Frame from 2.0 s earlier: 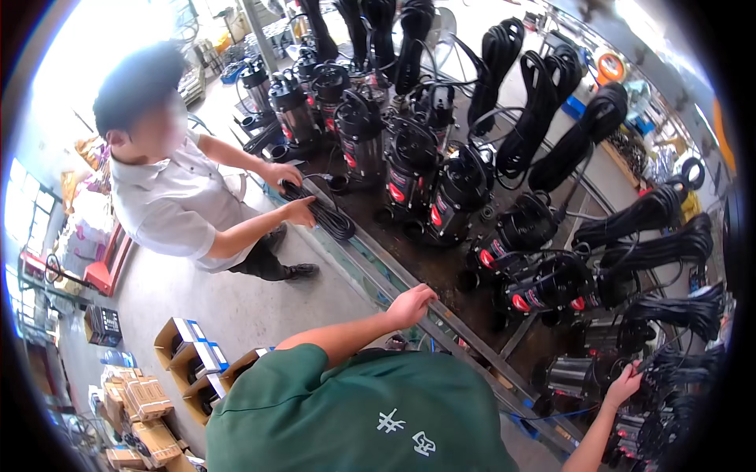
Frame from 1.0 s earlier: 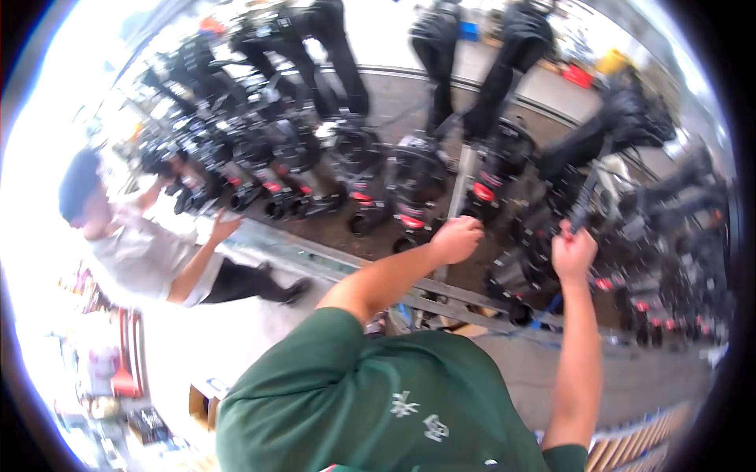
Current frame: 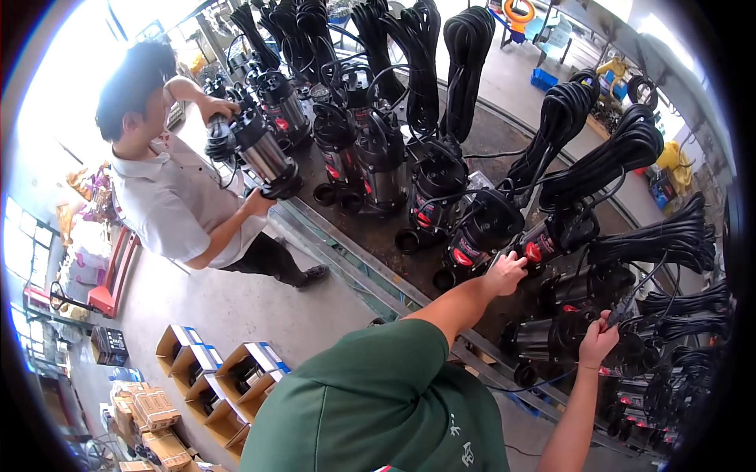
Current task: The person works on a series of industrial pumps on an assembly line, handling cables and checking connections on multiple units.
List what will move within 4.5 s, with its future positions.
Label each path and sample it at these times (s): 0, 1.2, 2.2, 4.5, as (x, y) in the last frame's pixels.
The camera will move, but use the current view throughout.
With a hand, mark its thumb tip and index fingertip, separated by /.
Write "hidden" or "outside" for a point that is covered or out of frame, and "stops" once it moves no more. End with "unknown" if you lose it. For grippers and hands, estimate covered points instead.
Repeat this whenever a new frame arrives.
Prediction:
red and blue test lead with connector: (576, 368) (577, 367) (566, 381) (564, 376)
black and steel submersible pump: (558, 236) (558, 236) (558, 236) (553, 260)
left hand: (516, 283)/(521, 278) (517, 304)/(517, 299) (508, 302)/(515, 296) (549, 216)/(555, 217)

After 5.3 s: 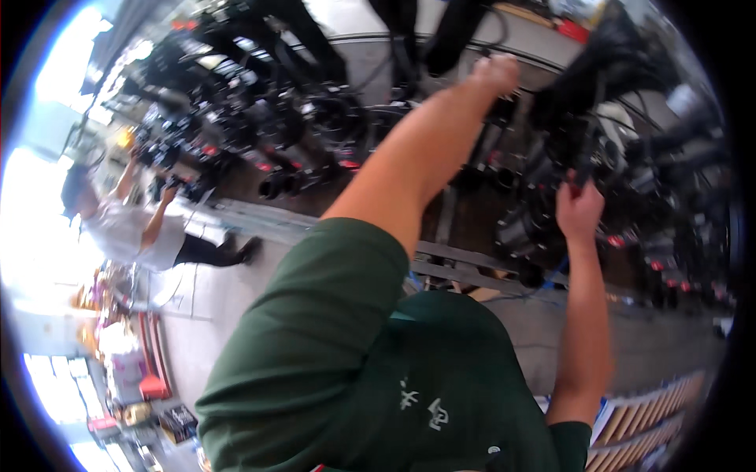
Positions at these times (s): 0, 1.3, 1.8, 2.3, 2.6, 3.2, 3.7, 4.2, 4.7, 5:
red and blue test lead with connector: (560, 267) (590, 245) (587, 249) (583, 253) (588, 258) (596, 250) (614, 255) (614, 256) (600, 255) (600, 253)
black and steel submersible pump: (496, 136) (476, 119) (474, 132) stops
black and steel submersible pump: (528, 230) (528, 230) (528, 230) (528, 230) (528, 230) (528, 230) (528, 230) (528, 230) (545, 236) (536, 227)
coiled black power cable with plug: (579, 77) (588, 67) (611, 70) (594, 57) (575, 43) (551, 35) (542, 31) (538, 25) (578, 63) (578, 63)
coiled black power cable with plug: (640, 79) (640, 79) (640, 79) (640, 79) (640, 79) (630, 84) (624, 84) (631, 91) (630, 87) (630, 84)
left hand: (510, 76)/(507, 71) (482, 175)/(486, 166) (469, 182)/(471, 168) (544, 115)/(557, 106) (532, 109)/(546, 100) (512, 89)/(515, 82) (508, 79)/(498, 53) (506, 71)/(499, 51) (593, 204)/(586, 192) (586, 204)/(578, 192)
right hand: (564, 179)/(569, 174) (607, 168)/(608, 168) (589, 167)/(587, 162) (590, 167)/(590, 152) (612, 181)/(608, 175) (636, 164)/(622, 161) (652, 173)/(642, 166) (640, 170)/(628, 171) (626, 166)/(618, 150) (615, 169)/(619, 160)

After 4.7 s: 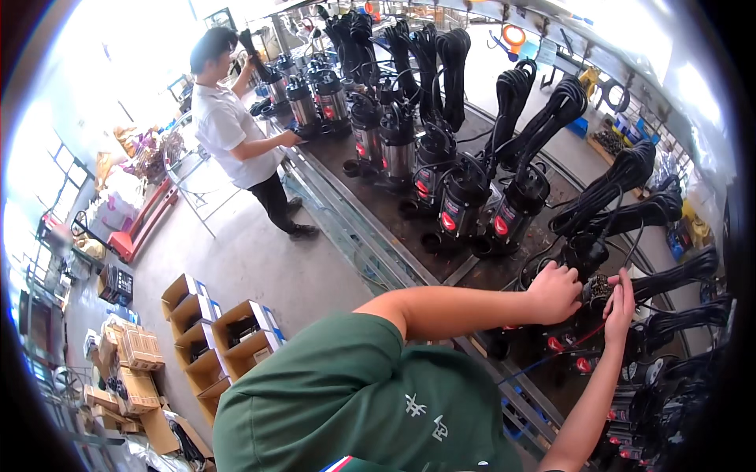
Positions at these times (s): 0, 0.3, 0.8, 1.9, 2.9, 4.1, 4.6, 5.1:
red and blue test lead with connector: (562, 352) (563, 349) (561, 345) (565, 350) (572, 346) (574, 334) stops
black and steel submersible pump: (526, 316) (523, 306) (510, 294) (505, 297) (501, 295) (483, 274) (510, 288) (462, 251)
coiled black power cable with plug: (638, 216) (638, 212) (637, 213) (639, 222) (630, 222) (603, 228) hidden hidden
left hand: (574, 298)/(572, 286) (568, 296)/(566, 283) (547, 296)/(544, 274) (554, 301)/(551, 284) (544, 291)/(545, 276) (463, 341)/(473, 336) (548, 269)/(544, 264) (478, 198)/(479, 201)
right hand: (615, 285)/(615, 272) (605, 285)/(611, 279) (608, 279)/(612, 290) (628, 284)/(626, 299) (634, 281)/(648, 270) (627, 275)/(625, 271) (627, 274)/(626, 274) (623, 269)/(621, 269)

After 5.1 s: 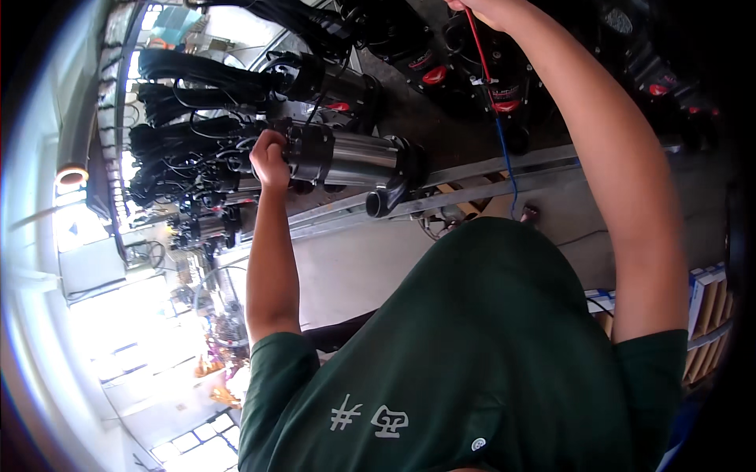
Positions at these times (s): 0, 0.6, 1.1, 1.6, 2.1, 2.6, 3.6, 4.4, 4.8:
red and blue test lead with connector: (490, 85) (490, 90) (492, 96) (488, 86) (506, 83) (511, 78) (511, 84) (497, 83) (501, 92)
black and steel submersible pump: (348, 159) (338, 160) (380, 178) (385, 126) (412, 120) (377, 169) (378, 137) (378, 151) (378, 151)
left hand: (276, 146)/(284, 142) (267, 145)/(276, 141) (377, 192)/(371, 169) (327, 69)/(326, 59) (351, 53)/(333, 48) (393, 141)/(374, 124) (428, 208)/(429, 198) (437, 205)/(440, 195) (408, 6)/outside

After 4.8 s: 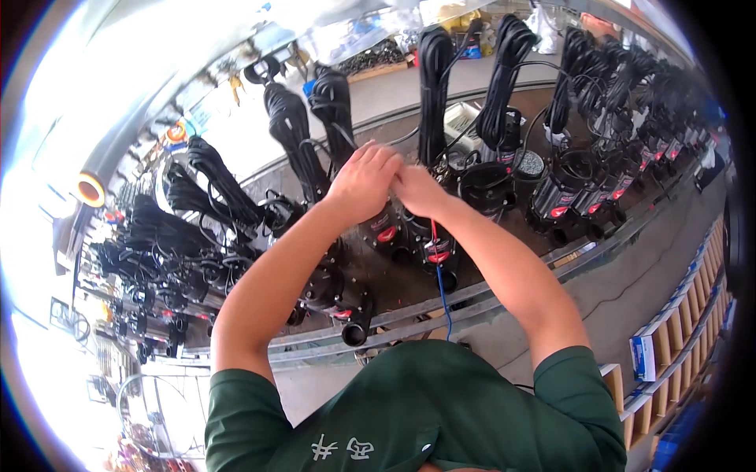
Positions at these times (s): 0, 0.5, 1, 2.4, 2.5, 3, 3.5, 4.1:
red and blue test lead with connector: (436, 245) (503, 233) (524, 227) (522, 221) (521, 223) (500, 231) (511, 225) (512, 224)
black and steel submersible pump: (432, 236) (432, 236) (432, 236) (432, 236) (432, 236) (439, 233) (440, 243) (456, 229)
coiled black power cable with plug: (335, 116) (346, 130) stops
coiled black power cable with plug: (433, 94) (433, 94) (441, 96) (431, 75) (432, 78) (425, 102) (435, 117) (449, 94)
left hand: (385, 186)/(399, 167) (479, 93)/(487, 66) (499, 69)/(498, 59) (496, 164)/(496, 146) (493, 163)/(494, 145) (457, 168)/(454, 154) (460, 212)/(450, 208) (471, 194)/(465, 185)
right hand: (389, 177)/(394, 179) (502, 166)/(501, 173) (513, 166)/(506, 175) (501, 150)/(497, 162) (499, 150)/(496, 163) (482, 165)/(485, 160) (495, 156)/(501, 157) (508, 157)/(517, 163)

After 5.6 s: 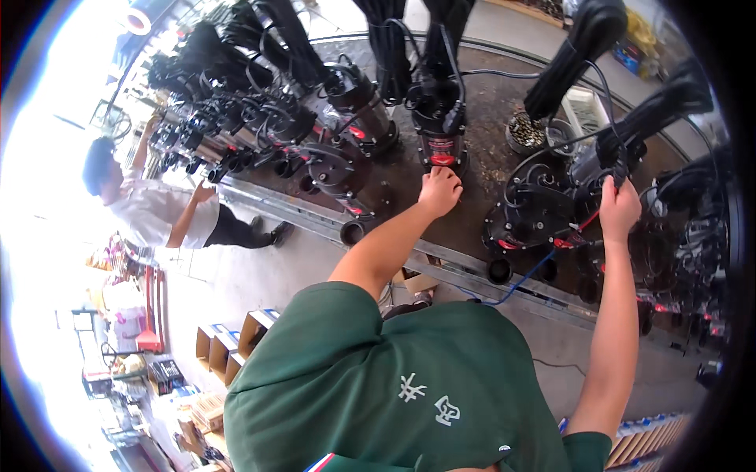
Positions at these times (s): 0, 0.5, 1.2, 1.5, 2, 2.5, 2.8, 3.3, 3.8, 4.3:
black and steel submersible pump: (438, 124) (438, 124) (438, 124) (451, 171) (450, 167) (427, 149) (444, 160) (457, 208) (420, 154) (449, 152)
coiled black power cable with plug: (575, 59) (585, 60) (571, 50) (570, 50) (554, 89) (544, 92) (553, 98) (551, 96) (527, 32) (574, 50)
left hand: (460, 189)/(457, 186) (462, 201)/(459, 200) (464, 217)/(464, 208) (468, 134)/(466, 124) (435, 113)/(424, 116) (398, 86)/(393, 87) (418, 104)/(406, 103) (462, 170)/(452, 155) (420, 83)/(417, 76) (466, 82)/(464, 79)
right hand: (609, 176)/(611, 175) (613, 176)/(615, 177) (605, 172)/(608, 172) (604, 172)/(608, 173) (599, 173)/(607, 184) (596, 173)/(606, 183) (598, 172)/(607, 183) (599, 169)/(605, 179) (593, 167)/(607, 178) (599, 175)/(613, 184)

